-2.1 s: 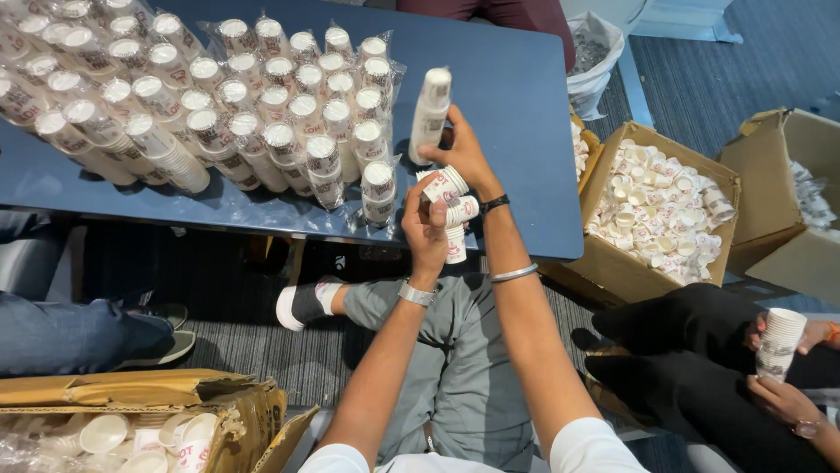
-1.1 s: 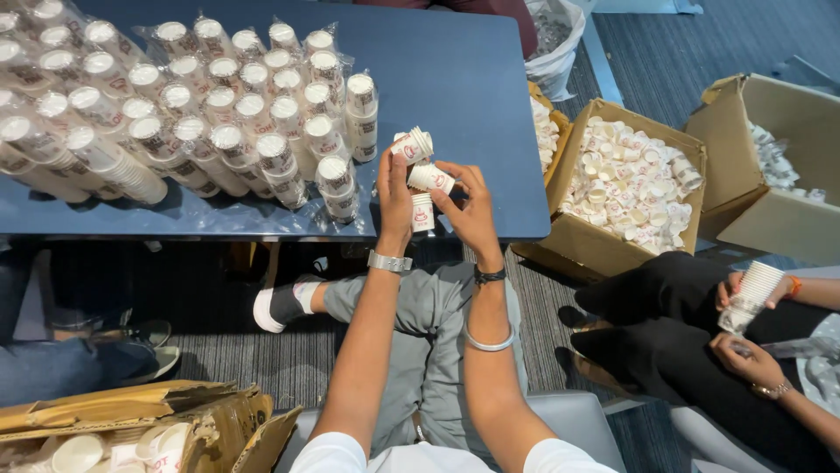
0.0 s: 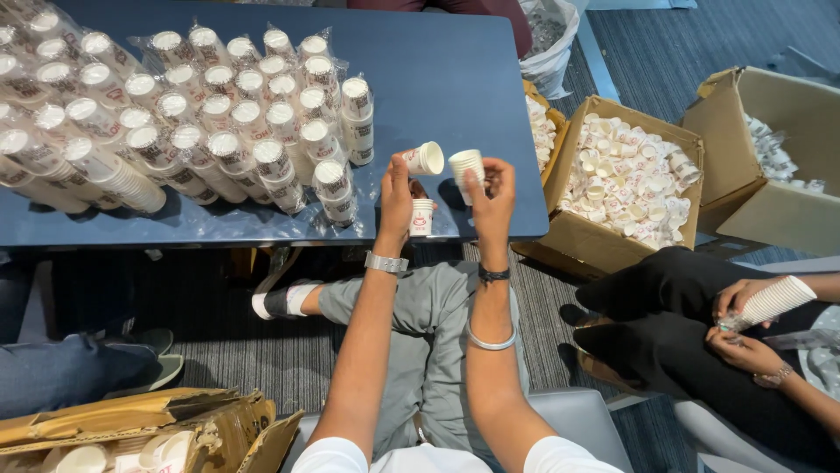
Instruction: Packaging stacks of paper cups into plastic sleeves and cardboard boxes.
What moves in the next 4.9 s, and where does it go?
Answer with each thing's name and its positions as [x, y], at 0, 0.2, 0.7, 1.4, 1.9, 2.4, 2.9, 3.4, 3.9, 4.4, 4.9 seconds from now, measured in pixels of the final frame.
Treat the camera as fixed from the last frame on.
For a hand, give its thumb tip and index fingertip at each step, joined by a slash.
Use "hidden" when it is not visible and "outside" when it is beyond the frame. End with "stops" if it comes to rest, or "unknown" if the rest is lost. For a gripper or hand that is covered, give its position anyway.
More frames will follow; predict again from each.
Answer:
stack of white paper cups: [423, 160] [430, 164] [450, 163] [433, 192] [440, 202] [434, 195] [427, 199] [429, 202] [426, 204] stops
short stack of white paper cups: [467, 173] [499, 157] hidden hidden hidden hidden hidden hidden hidden hidden hidden
tall stack of nested paper cups: hidden hidden hidden hidden hidden [496, 163] [467, 232] [433, 259] stops
left hand: [395, 156]/[423, 157] [407, 159]/[429, 165] [415, 164]/[432, 148] [401, 171]/[403, 140] [449, 172]/[456, 175] [434, 165]/[451, 174] [413, 163]/[444, 175] [423, 172]/[445, 187] [415, 170]/[444, 187] stops
right hand: [454, 177]/[472, 165] [510, 161]/[520, 137] [452, 171]/[469, 162] [420, 225]/[442, 160] [462, 182]/[454, 163] [495, 158]/[490, 151] [478, 199]/[479, 182] [461, 185]/[456, 178] [477, 203]/[473, 186] [498, 170]/[494, 161] [448, 200]/[444, 191]

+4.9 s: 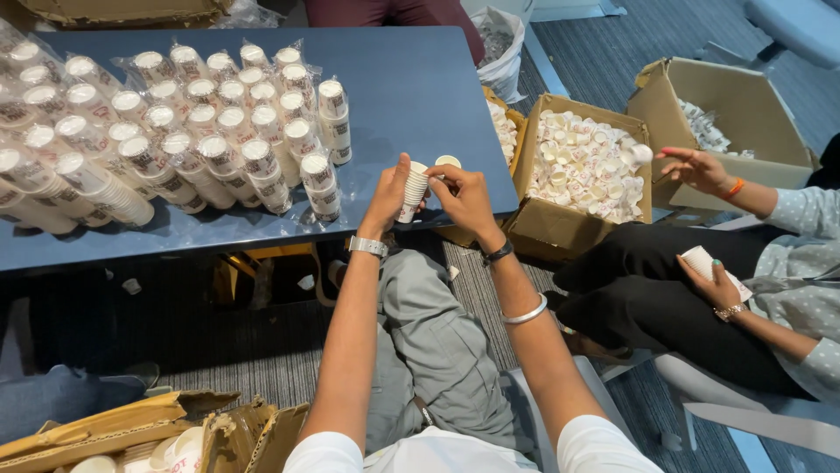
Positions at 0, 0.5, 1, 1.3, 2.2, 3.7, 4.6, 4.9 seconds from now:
left hand: [402, 156]/[428, 178] [409, 158]/[428, 170] [401, 155]/[423, 172] [403, 157]/[425, 175] [391, 152]/[423, 178] [391, 150]/[421, 182] [392, 151]/[417, 163] [388, 151]/[415, 160]
right hand: [433, 179]/[428, 171] [436, 173]/[429, 168] [449, 176]/[445, 168] [429, 169]/[424, 164] [449, 152]/[445, 143] [428, 173]/[425, 168] [454, 140]/[450, 133] [444, 158]/[438, 148]

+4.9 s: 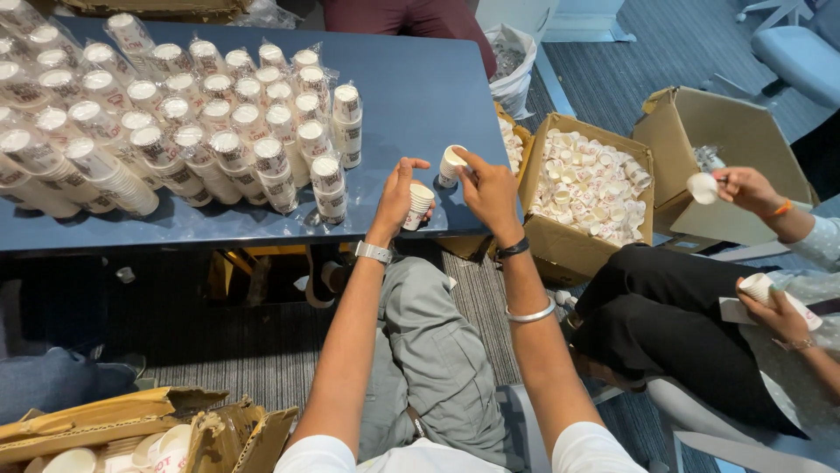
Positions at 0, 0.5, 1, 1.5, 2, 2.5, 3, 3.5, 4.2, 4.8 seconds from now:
left hand: [403, 157]/[428, 167] [399, 157]/[426, 162] [399, 157]/[425, 163] [398, 157]/[422, 161] [395, 156]/[421, 158] [395, 155]/[421, 160] [394, 156]/[417, 156] [398, 158]/[416, 162] [394, 155]/[415, 156] [386, 159]/[413, 157]
right hand: [458, 167]/[452, 157] [429, 197]/[425, 193] [458, 163]/[454, 158] [454, 155]/[452, 149] [430, 193]/[423, 184] [455, 157]/[452, 151] [428, 191]/[423, 187] [455, 156]/[452, 150] [431, 183]/[429, 180] [432, 179]/[429, 173]

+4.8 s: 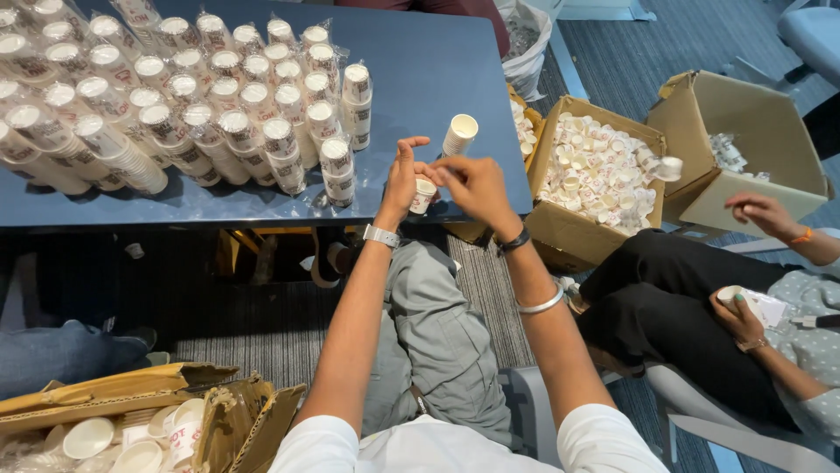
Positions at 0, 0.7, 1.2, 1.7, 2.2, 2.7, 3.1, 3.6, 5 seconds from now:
few nested paper cups: hidden hidden hidden hidden hidden hidden hidden outside [425, 153]
left hand: [400, 142]/[426, 142] [398, 145]/[426, 146] [392, 145]/[424, 142] [389, 146]/[422, 143] [418, 216]/[420, 215] outside outside outside [444, 151]/[426, 133]
right hand: [446, 165]/[443, 158] [472, 125]/[471, 119] [429, 187]/[428, 181] [455, 137]/[469, 102] [420, 206]/[427, 192] [365, 301]/[362, 281] [369, 302]/[366, 286] [367, 301]/[364, 284] [495, 100]/[491, 92]

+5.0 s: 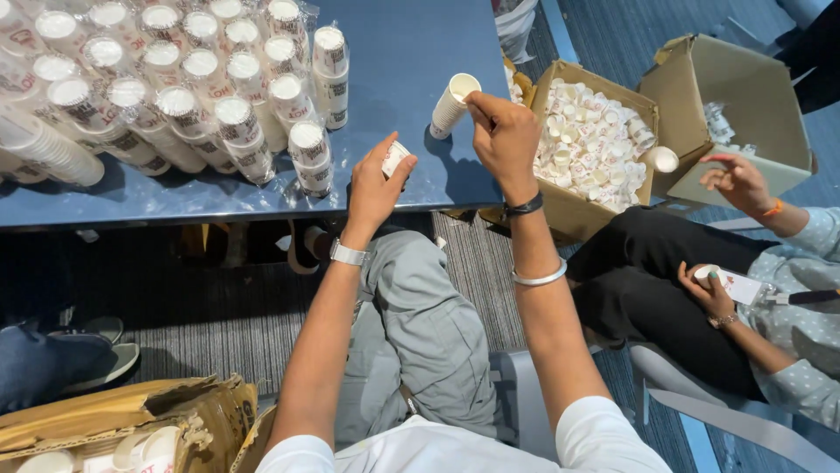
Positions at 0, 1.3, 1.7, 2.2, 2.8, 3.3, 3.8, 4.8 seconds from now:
few nested paper cups: [395, 159] [394, 163] [395, 162] [466, 90] hidden hidden hidden hidden
few nested paper cups: hidden hidden hidden hidden hidden hidden outside [418, 252]
left hand: [416, 159]/[396, 134] [397, 157]/[393, 125] [397, 156]/[395, 124] [387, 156]/[388, 126] [368, 300]/[369, 274] outside outside [439, 251]/[430, 247]
right hand: [473, 104]/[469, 96] [486, 94]/[483, 88] [421, 167]/[417, 150] [482, 102]/[481, 90] [403, 200]/[401, 193] [328, 264]/[332, 252] [324, 270]/[329, 258] [437, 263]/[437, 258]

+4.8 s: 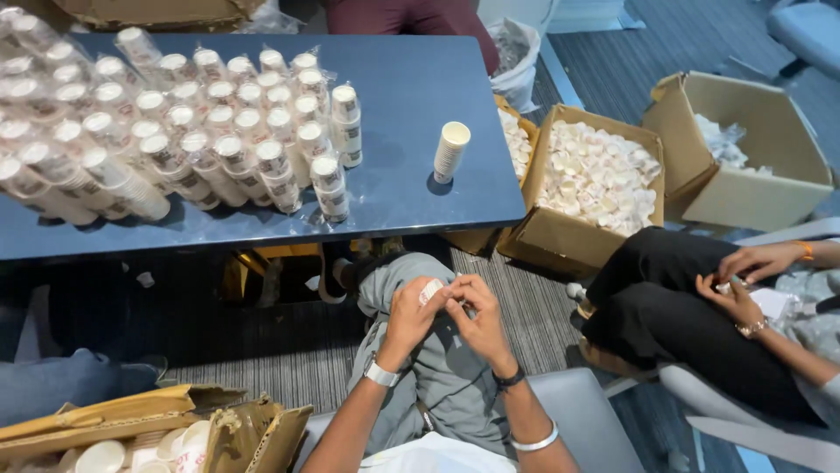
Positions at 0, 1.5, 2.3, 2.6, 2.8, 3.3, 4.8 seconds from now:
few nested paper cups: [430, 292] [399, 184] [396, 189] [397, 188] [397, 187] [396, 187] [451, 91]
left hand: [449, 290]/[442, 287] [382, 162]/[413, 176] [378, 164]/[400, 162] [377, 163]/[399, 161] [377, 163]/[399, 162] [377, 163]/[399, 163] [389, 160]/[400, 153]
right hand: [448, 301]/[448, 297] [475, 120]/[474, 113] [450, 138]/[449, 131] [461, 132]/[458, 115] [453, 149]/[449, 131] [466, 123]/[464, 109] [464, 102]/[465, 102]

